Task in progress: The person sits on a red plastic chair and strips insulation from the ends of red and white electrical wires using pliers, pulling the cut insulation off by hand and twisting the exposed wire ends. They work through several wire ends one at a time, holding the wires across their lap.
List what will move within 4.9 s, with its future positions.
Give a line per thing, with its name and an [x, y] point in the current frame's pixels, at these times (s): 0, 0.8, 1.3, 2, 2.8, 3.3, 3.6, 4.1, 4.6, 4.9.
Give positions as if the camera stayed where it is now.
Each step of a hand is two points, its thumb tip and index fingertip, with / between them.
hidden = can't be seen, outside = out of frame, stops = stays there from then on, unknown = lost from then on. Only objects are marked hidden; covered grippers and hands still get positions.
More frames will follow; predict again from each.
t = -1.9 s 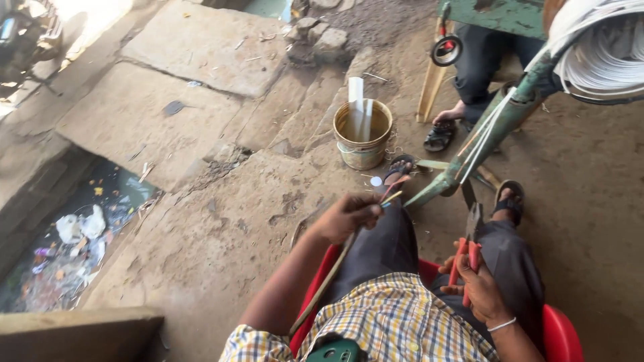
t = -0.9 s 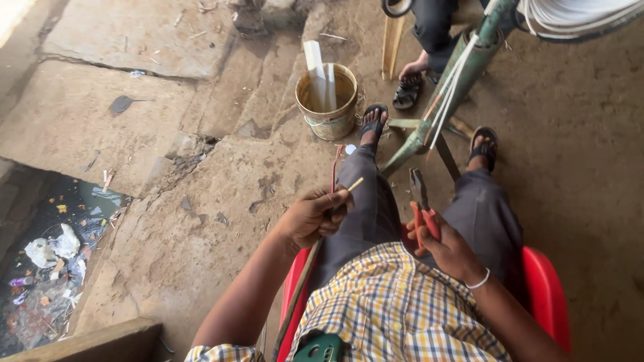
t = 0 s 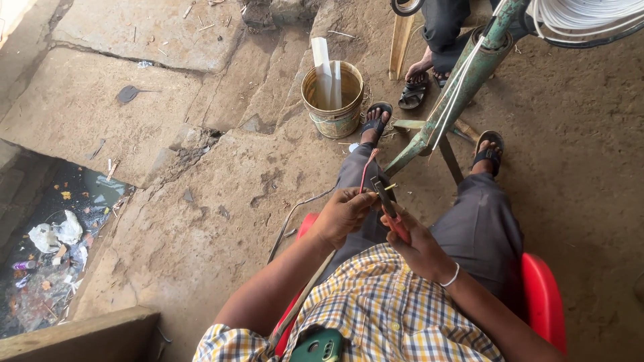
red-handled pliers: [390, 211] [396, 215] [407, 205] [441, 200] [439, 217] [407, 212] [405, 208] [412, 206] [428, 208] [426, 209]
grey cable with coloured wire ends: [350, 216] [361, 209] [377, 192] [385, 173] [351, 222] [374, 192] [376, 189] [386, 189] [397, 218] [396, 217]
left hand: [373, 194]/[378, 205] [378, 209]/[379, 199] [396, 196]/[386, 194] [423, 180]/[398, 177] [363, 221]/[367, 210] [386, 190]/[382, 183] [388, 187]/[384, 180] [400, 189]/[396, 182] [418, 219]/[418, 206] [411, 218]/[414, 206]
right hand: [388, 235]/[386, 202] [396, 238]/[391, 223] [406, 223]/[407, 209] [427, 208]/[429, 197] [436, 223]/[423, 218] [408, 243]/[405, 214] [402, 237]/[399, 214] [402, 223]/[399, 217] [417, 200]/[432, 166] [414, 212]/[436, 177]

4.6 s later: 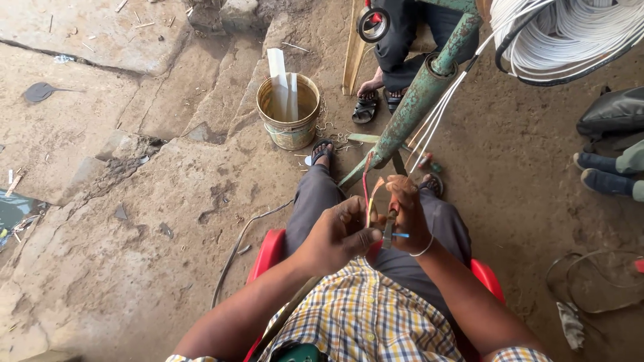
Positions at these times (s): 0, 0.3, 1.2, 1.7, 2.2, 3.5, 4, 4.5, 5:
red-handled pliers: [389, 223] [388, 225] [368, 218] [370, 221] [392, 229] [445, 331] hidden hidden hidden
grey cable with coloured wire ends: [360, 233] [358, 232] [342, 195] [342, 197] [340, 198] [323, 179] [318, 147] [349, 150] [327, 135]
left hand: [380, 234]/[380, 221] [373, 233]/[375, 221] [352, 203]/[349, 206] [363, 203]/[347, 203] [363, 205]/[354, 192] [336, 179]/[347, 175] [338, 152]/[338, 144] [365, 152]/[359, 145] [341, 134]/[339, 118]
right hand: [375, 214]/[389, 181] [373, 226]/[393, 192] [364, 233]/[370, 220] [363, 230]/[356, 224] [390, 242]/[380, 230] [402, 187]/[387, 183] [369, 186]/[366, 149] [374, 161]/[374, 145] [389, 120]/[385, 102]

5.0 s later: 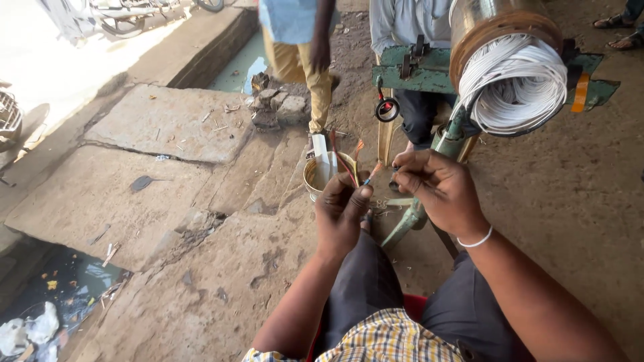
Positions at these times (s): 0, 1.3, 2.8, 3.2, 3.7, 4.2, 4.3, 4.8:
grey cable with coloured wire ends: [356, 191] [371, 190] [371, 188] [372, 184] [373, 185] [372, 185] [374, 182] [373, 189]
left hand: [366, 189]/[364, 178] [390, 183]/[400, 177] [381, 180]/[370, 175] [383, 177]/[379, 169] [384, 178]/[378, 174] [386, 181]/[385, 178] [388, 183]/[384, 180] [387, 190]/[383, 185]
right hand: [402, 176]/[398, 163] [406, 182]/[405, 153] [401, 176]/[394, 168] [401, 177]/[394, 171] [398, 173]/[395, 170] [397, 175]/[392, 174] [398, 175]/[390, 176] [401, 193]/[395, 171]

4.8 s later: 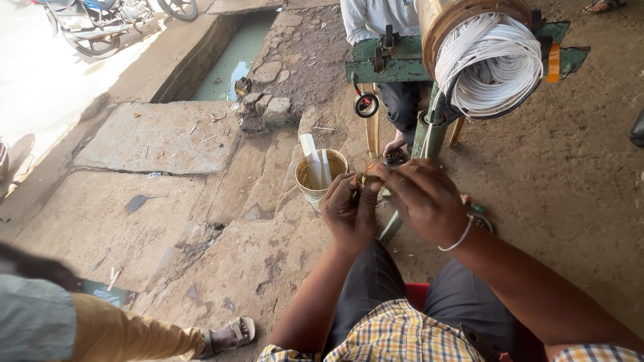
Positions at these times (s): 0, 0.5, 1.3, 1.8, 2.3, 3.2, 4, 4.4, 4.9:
red-handled pliers: hidden [503, 360] [503, 360] [503, 360] [503, 360] [503, 360] [503, 360] [503, 360] [517, 300]
grey cable with coloured wire ends: [361, 183] [366, 191] [379, 204] [371, 201] [375, 196] [375, 206] [382, 222] [371, 225] [381, 221]
left hand: [375, 183]/[371, 178] [373, 192]/[372, 185] [378, 200]/[382, 190] [387, 198]/[383, 191] [383, 203]/[382, 199] [386, 211]/[383, 204] [383, 216]/[381, 211] [384, 232]/[385, 223] [387, 231]/[391, 222]
right hand: [389, 184]/[381, 163] [385, 191]/[377, 192] [388, 187]/[396, 201] [405, 192]/[396, 180] [397, 215]/[388, 200] [409, 203]/[401, 193] [395, 210]/[396, 207] [506, 336]/[510, 318] outside/[494, 334]

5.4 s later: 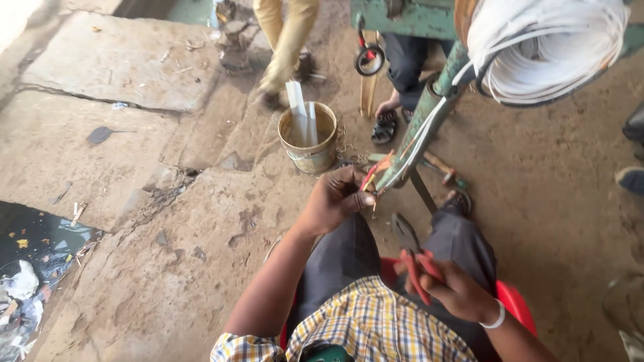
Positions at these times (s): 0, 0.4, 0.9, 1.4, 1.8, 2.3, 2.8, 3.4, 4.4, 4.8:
red-handled pliers: [415, 255] [395, 216] [392, 218] [410, 225] [421, 225] [388, 222] [369, 206] [413, 238] [362, 197] [396, 231]
grey cable with coloured wire ends: [363, 188] [356, 185] [350, 186] [351, 184] [356, 191] [344, 198] [339, 195] [347, 192] [330, 195] [340, 191]
white wire lead: [415, 146] [415, 146] [418, 148] [424, 141] [420, 142] [411, 158] [410, 151] [425, 132] [411, 153] [416, 142]
left hand: [373, 199]/[372, 190] [369, 193]/[367, 186] [367, 192]/[363, 185] [365, 193]/[358, 183] [373, 194]/[366, 183] [362, 204]/[357, 194] [351, 201]/[347, 196] [365, 202]/[350, 192] [349, 201]/[343, 191] [357, 201]/[342, 195]
right hand: [423, 281]/[403, 263] [396, 240]/[386, 212] [386, 241]/[378, 213] [413, 254]/[414, 239] [425, 248]/[429, 216] [379, 233]/[374, 199] [356, 212]/[356, 178] [417, 262]/[411, 252] [350, 209]/[350, 180] [397, 252]/[393, 232]

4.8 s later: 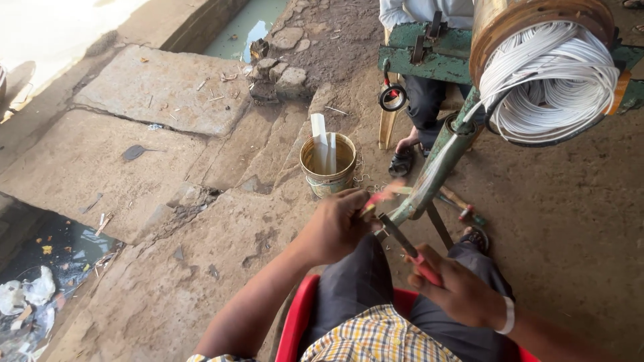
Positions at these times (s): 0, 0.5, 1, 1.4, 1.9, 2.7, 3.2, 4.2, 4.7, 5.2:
red-handled pliers: [414, 254] [420, 266] [398, 238] [393, 240] [434, 267] [421, 258] [391, 223] [405, 246] [399, 231] [406, 238]
grey cable with coloured wire ends: [360, 214] [374, 231] [358, 227] [354, 222] [373, 230] [362, 232] [360, 217] [360, 225] stops
white wire lead: [435, 169] [430, 174] [428, 179] [431, 172] [440, 173] [431, 173] [436, 176] [432, 186] [436, 179] [439, 183]
left hand: [377, 224]/[362, 218] [375, 236]/[378, 219] [372, 225]/[373, 232] [371, 221]/[369, 226] [387, 240]/[380, 230] [378, 233]/[368, 230] [369, 218]/[378, 225] [374, 222]/[377, 230] [372, 218]/[377, 227] [377, 222]/[382, 230]
right hand: [413, 279]/[409, 259] [422, 287]/[411, 266] [387, 251]/[387, 215] [384, 252]/[385, 227] [432, 295]/[421, 273] [414, 274]/[406, 239] [380, 238]/[377, 204] [396, 258]/[395, 219] [385, 241]/[383, 214] [393, 252]/[390, 220]

